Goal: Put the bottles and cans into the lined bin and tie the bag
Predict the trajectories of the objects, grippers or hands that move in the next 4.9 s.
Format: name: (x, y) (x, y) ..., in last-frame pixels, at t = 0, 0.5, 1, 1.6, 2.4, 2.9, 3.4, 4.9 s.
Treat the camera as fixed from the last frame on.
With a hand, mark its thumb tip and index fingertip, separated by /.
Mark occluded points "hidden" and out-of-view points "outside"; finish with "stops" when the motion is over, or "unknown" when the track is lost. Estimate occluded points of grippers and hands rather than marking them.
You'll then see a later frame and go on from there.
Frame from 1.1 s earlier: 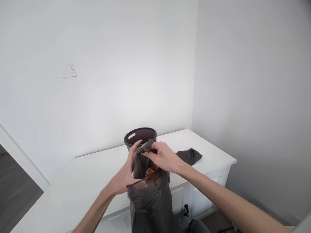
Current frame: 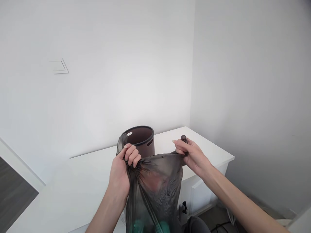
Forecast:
translucent black trash bag with bottles and cans: (155, 193) (157, 193) (166, 199) (150, 202) (132, 197) (134, 202) (139, 206) (134, 203)
left hand: (133, 148)/(125, 151) (137, 144)/(129, 147) (137, 147)/(130, 153) (128, 149)/(124, 156) (126, 150)/(125, 164) (133, 154)/(124, 168) (136, 161)/(128, 175) (119, 157)/(131, 160)
right hand: (174, 140)/(188, 144) (185, 146)/(184, 144) (213, 192)/(176, 170) (157, 137)/(154, 152) (127, 143)/(134, 155) (129, 163)/(132, 167) (130, 163)/(131, 166) (137, 165)/(120, 158)

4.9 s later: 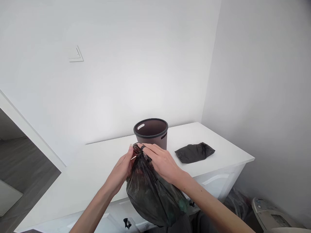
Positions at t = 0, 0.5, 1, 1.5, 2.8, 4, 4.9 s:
translucent black trash bag with bottles and cans: (153, 193) (154, 191) (149, 180) (143, 188) (186, 130) (191, 133) (191, 133)
left hand: (136, 146)/(146, 151) (133, 146)/(136, 149) (116, 157)/(118, 157) (140, 150)/(143, 155) (130, 170)/(131, 171) stops
right hand: (153, 156)/(136, 147) (153, 156)/(143, 155) (172, 158)/(164, 160) (148, 177)/(149, 166) (185, 125)/(185, 126) (185, 162)/(182, 156) (186, 163)/(182, 156)

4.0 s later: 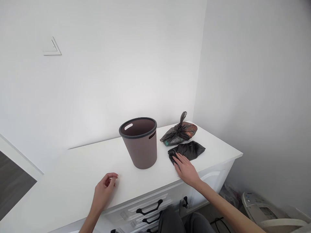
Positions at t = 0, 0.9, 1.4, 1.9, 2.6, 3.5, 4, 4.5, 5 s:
empty black bin liner: (187, 151) (186, 152) (186, 153) (178, 166) (193, 200) (180, 205) (176, 205) (142, 210) outside
left hand: (115, 177)/(117, 177) (114, 178)/(115, 178) (113, 178)/(115, 179) (116, 182)/(118, 182) (175, 186)/(170, 164) (144, 177)/(140, 165) (143, 178)/(147, 177) (102, 179)/(87, 169) (161, 179)/(154, 196)
right hand: (175, 163)/(172, 157) (176, 165)/(172, 157) (176, 166)/(172, 159) (177, 181)/(169, 166) (184, 161)/(179, 150) (190, 169)/(179, 175) (187, 167)/(175, 173) (182, 170)/(171, 171) (165, 196)/(168, 205)

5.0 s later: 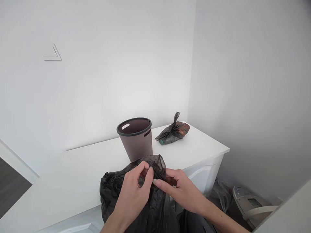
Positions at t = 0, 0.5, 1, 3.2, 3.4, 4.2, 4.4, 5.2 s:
empty black bin liner: (146, 191) (150, 189) (152, 190) (130, 119) (138, 132) (137, 140) (135, 145) (141, 133)
left hand: (152, 166)/(147, 181) (125, 171)/(124, 188) (106, 204)/(107, 190) (91, 102)/(99, 111) (114, 123)/(115, 131) (80, 116)/(75, 112) (91, 120)/(87, 109) (131, 134)/(121, 115)
right hand: (155, 180)/(159, 188) (172, 162)/(179, 176) (178, 150)/(174, 162) unknown

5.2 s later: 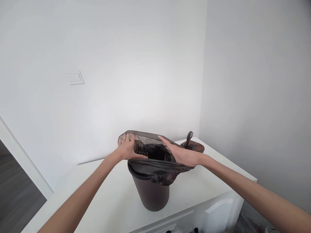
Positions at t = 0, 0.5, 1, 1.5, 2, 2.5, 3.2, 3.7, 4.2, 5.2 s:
translucent black trash bag with bottles and cans: (191, 146) (191, 146) (191, 146) (191, 146) (191, 146) (191, 146) (191, 146) (191, 146) (183, 150) (168, 156)
empty black bin liner: (156, 157) (154, 161) (153, 164) (152, 171) (151, 171) (198, 168) (215, 160) stops
small brown plastic waste bin: (152, 186) (152, 186) (152, 186) (152, 186) (153, 191) (202, 188) (214, 179) stops
left hand: (146, 158)/(136, 134) (129, 155)/(126, 166) (130, 158)/(131, 155) (122, 186)/(125, 180) (124, 199)/(122, 186) stops
right hand: (173, 166)/(160, 136) (174, 178)/(165, 154) (171, 185)/(167, 183) (169, 213)/(162, 207) (154, 183)/(158, 181) (209, 176)/(206, 174) (203, 183)/(196, 175) (182, 181)/(179, 168) unknown

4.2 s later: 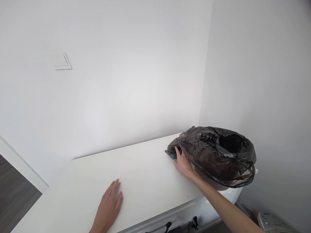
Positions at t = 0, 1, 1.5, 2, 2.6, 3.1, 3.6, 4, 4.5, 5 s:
translucent black trash bag with bottles and cans: (185, 146) (171, 149) (170, 161) (169, 175) (170, 184) (172, 188) (179, 197) (185, 208) (168, 192) (170, 190)
left hand: (121, 194)/(120, 183) (121, 195)/(121, 183) (122, 190)/(123, 182) (158, 176)/(163, 173) (151, 162)/(152, 163) (153, 172)/(157, 167) (135, 153)/(137, 153) (135, 173)/(130, 171) (153, 206)/(157, 201) (163, 209)/(165, 199)

